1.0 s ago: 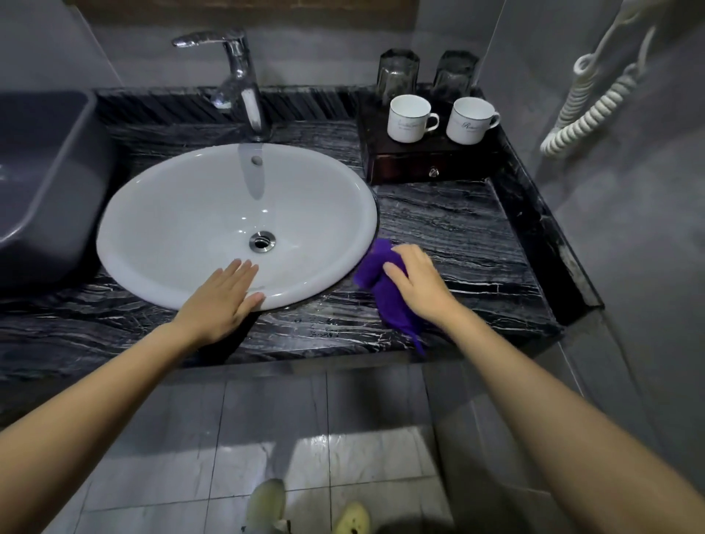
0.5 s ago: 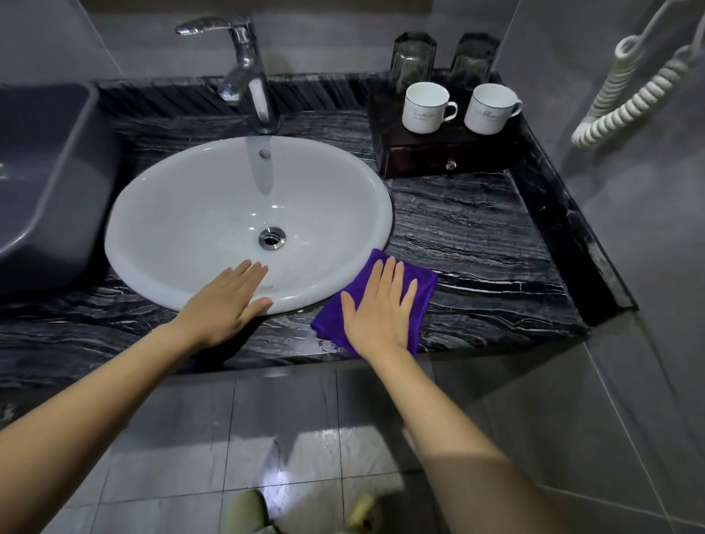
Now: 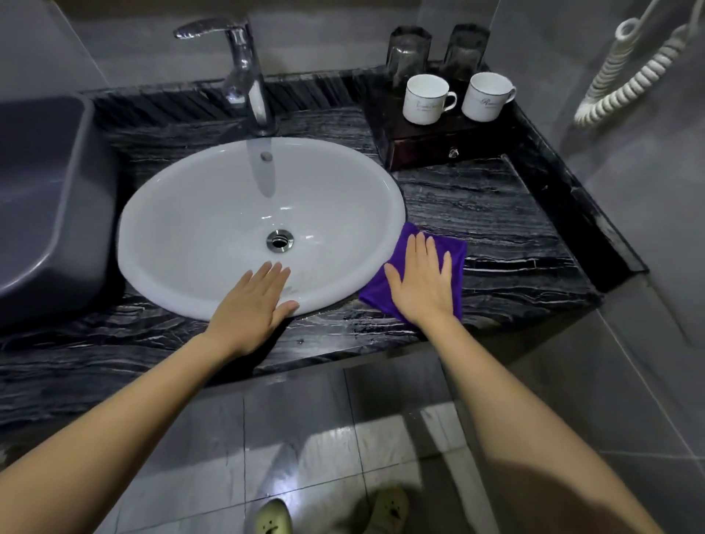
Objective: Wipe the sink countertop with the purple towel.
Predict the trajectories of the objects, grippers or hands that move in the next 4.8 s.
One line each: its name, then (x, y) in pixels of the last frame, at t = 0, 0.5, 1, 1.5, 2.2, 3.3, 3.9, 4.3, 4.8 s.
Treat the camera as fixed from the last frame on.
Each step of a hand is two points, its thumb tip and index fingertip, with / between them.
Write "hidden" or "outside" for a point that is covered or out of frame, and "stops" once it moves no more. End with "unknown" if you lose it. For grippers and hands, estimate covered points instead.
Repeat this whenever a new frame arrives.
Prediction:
purple towel: (415, 275) (344, 327) (268, 351) (267, 358) (172, 270) (227, 354) (218, 354) (260, 351) (235, 351)
left hand: (292, 299)/(284, 265) (274, 303)/(273, 270) (242, 306)/(247, 275) (290, 315)/(292, 299) (124, 256)/(127, 223) (166, 302)/(179, 278) (168, 305)/(177, 280) (219, 423)/(216, 375) (203, 379)/(206, 360)
right hand: (390, 263)/(416, 235) (317, 313)/(365, 293) (230, 351)/(284, 318) (296, 342)/(309, 315) (205, 250)/(202, 246) (201, 378)/(184, 347) (194, 373)/(182, 341) (240, 374)/(222, 339) (265, 357)/(255, 341)

